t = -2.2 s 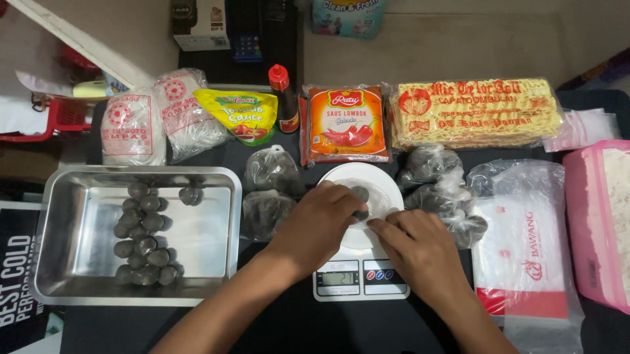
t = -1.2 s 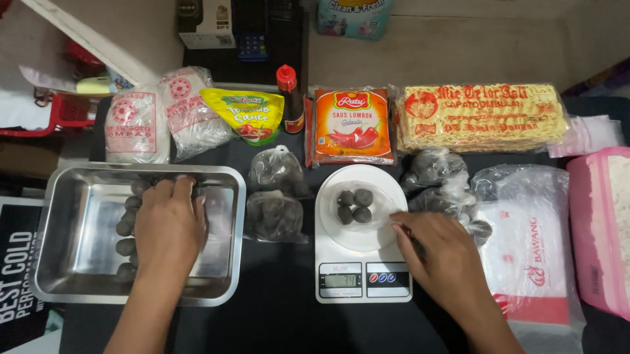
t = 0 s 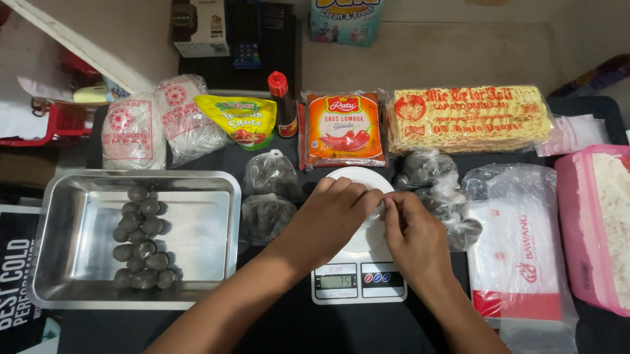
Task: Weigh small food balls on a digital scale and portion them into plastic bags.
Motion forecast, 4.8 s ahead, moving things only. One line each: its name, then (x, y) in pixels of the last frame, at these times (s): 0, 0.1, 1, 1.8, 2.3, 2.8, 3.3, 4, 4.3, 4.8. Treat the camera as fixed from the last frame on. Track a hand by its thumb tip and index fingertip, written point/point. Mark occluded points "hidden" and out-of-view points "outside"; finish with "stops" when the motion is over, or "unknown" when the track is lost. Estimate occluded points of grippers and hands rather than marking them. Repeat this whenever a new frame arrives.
clear plastic bag: (372, 218) (372, 218) (372, 213) (371, 213) (368, 210) (371, 206) (368, 215) (368, 218) (365, 217) (350, 211)
dark food ball: hidden (361, 198) (376, 197) (370, 198) (367, 199) (365, 198) (367, 201) stops
left hand: (351, 205)/(377, 196) (354, 202)/(372, 198) (358, 205)/(374, 196) (361, 211)/(371, 188) (352, 209)/(362, 199) (356, 205)/(365, 203) (368, 205)/(366, 196) (365, 212)/(368, 205) (352, 210)/(360, 203) (157, 226)/(132, 209)
right hand: (390, 203)/(386, 202) (390, 203)/(386, 202) (387, 232)/(376, 212) (384, 218)/(388, 190) (381, 212)/(378, 189) (388, 207)/(387, 190) (386, 221)/(371, 221) (389, 230)/(369, 223) (394, 229)/(376, 220) (413, 225)/(393, 219)

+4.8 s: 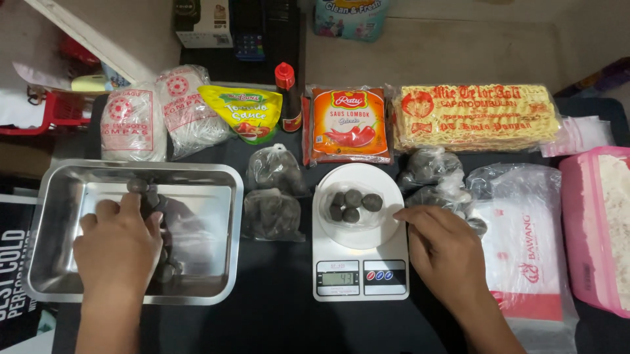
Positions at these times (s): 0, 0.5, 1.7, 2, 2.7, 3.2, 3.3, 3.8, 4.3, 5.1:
clear plastic bag: (355, 208) (356, 208) (369, 215) (367, 217) (363, 201) (362, 201) (363, 201) (360, 207) (359, 208) (376, 210)
dark food ball: (130, 213) (129, 213) (355, 212) (359, 206) hidden hidden hidden hidden hidden hidden
left hand: (157, 219)/(132, 201) (117, 234)/(131, 202) (338, 210)/(360, 197) (358, 217)/(353, 197) (372, 227)/(376, 215) (373, 234)/(376, 218) (372, 238)/(378, 219) (337, 203)/(328, 189) (343, 206)/(337, 190) (384, 205)/(359, 196)
right hand: (418, 224)/(399, 217) (417, 225)/(398, 217) (412, 220)/(393, 214) (390, 228)/(387, 219) (393, 223)/(384, 220) (396, 223)/(387, 222) (397, 223)/(388, 222) (394, 200)/(383, 189) (387, 201)/(383, 197) (396, 206)/(390, 207)

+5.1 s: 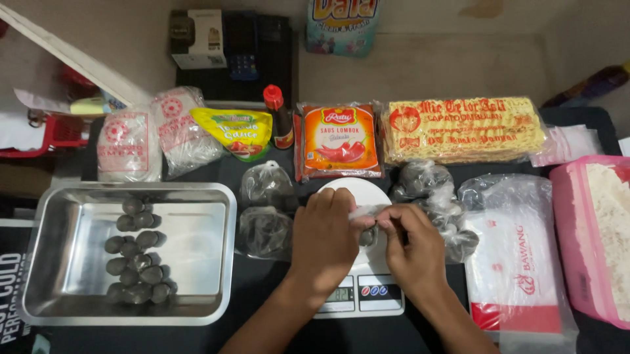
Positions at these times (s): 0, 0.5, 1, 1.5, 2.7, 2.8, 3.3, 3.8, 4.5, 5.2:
clear plastic bag: (366, 224) (364, 221) (353, 216) (353, 224) (353, 229) (353, 229) (352, 228) (358, 227) stops
dark food ball: (114, 245) (114, 245) (114, 245) (114, 245) hidden hidden (186, 227) (359, 229) hidden hidden
left hand: (374, 219)/(350, 211) (366, 241)/(355, 204) (338, 208)/(341, 196) (317, 215)/(338, 211) (145, 244)/(131, 231) (154, 239)/(134, 229) (185, 241)/(183, 215) (354, 230)/(361, 215) (337, 223)/(350, 218) (342, 219)/(349, 201)
right hand: (386, 220)/(380, 220) (385, 219)/(378, 217) (379, 225)/(373, 211) (388, 234)/(376, 222) (390, 224)/(382, 214) (391, 225)/(383, 214) (389, 224)/(381, 213) (380, 229)/(374, 212) (385, 227)/(375, 211) (389, 225)/(377, 208)

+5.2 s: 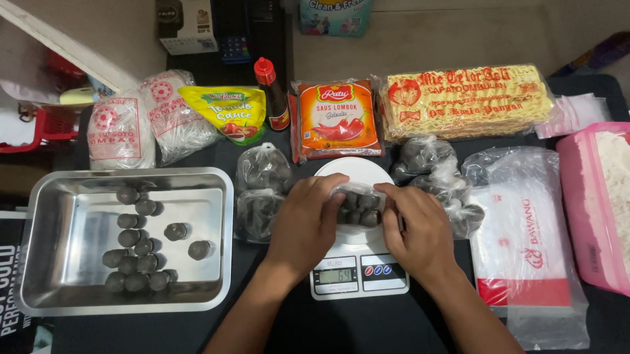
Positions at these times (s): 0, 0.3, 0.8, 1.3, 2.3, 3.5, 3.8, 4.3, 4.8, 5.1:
dark food ball: (199, 250) (199, 250) (199, 250) (199, 250) (198, 250) (325, 215) (371, 203) hidden hidden hidden
left hand: (340, 196)/(348, 177) (349, 204)/(358, 185) (364, 209)/(374, 188) (347, 205)/(354, 187) (209, 256)/(198, 237) (355, 205)/(371, 192) (359, 201)/(371, 190) (357, 196)/(368, 183) (340, 198)/(349, 169) (340, 203)/(347, 176)

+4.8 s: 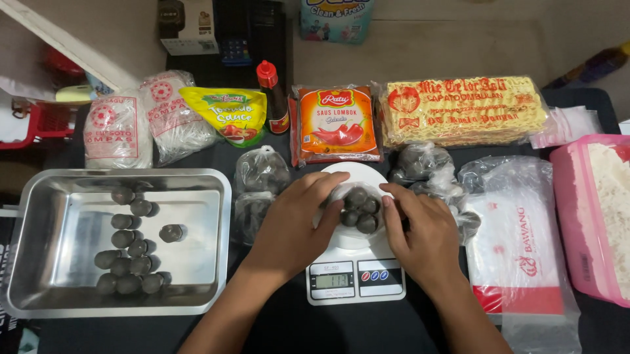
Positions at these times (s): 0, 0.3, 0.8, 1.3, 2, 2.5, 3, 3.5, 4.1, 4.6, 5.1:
dark food ball: (151, 283) (151, 283) (151, 283) hidden hidden (275, 231) hidden hidden hidden hidden hidden
left hand: (341, 202)/(350, 174) (340, 208)/(348, 181) (346, 209)/(344, 178) (233, 229)/(229, 219) (158, 289)/(169, 263) (284, 240)/(287, 221) (340, 220)/(360, 209) (333, 227)/(346, 205) (353, 224)/(346, 204) (353, 230)/(348, 207) (343, 232)/(344, 200)
right hand: (389, 200)/(382, 186) (385, 202)/(375, 187) (381, 204)/(378, 185) (375, 215)/(374, 180) (384, 208)/(381, 184) (374, 227)/(375, 221) (358, 240)/(355, 232) (359, 237)/(359, 226) (381, 216)/(376, 196) (387, 219)/(375, 204) (381, 214)/(380, 195)

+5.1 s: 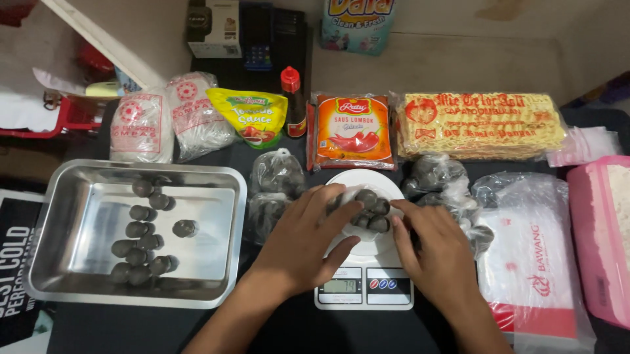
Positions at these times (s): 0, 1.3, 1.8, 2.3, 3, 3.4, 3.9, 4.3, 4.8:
dark food ball: (159, 201) (204, 187) (291, 181) (293, 177) hidden hidden hidden hidden hidden
left hand: (357, 237)/(359, 206) (205, 196)/(200, 172) (289, 189)/(283, 168) (298, 188)/(292, 163) (368, 236)/(380, 217) (361, 232)/(375, 217) (368, 205)/(371, 174) (371, 228)/(370, 199) (363, 231)/(366, 205)
right hand: (394, 222)/(394, 204) (406, 218)/(401, 208) (410, 214)/(405, 207) (410, 215)/(405, 207) (392, 240)/(399, 236) (397, 234)/(401, 232) (400, 213)/(393, 200) (392, 218)/(392, 221) (386, 217)/(378, 199)

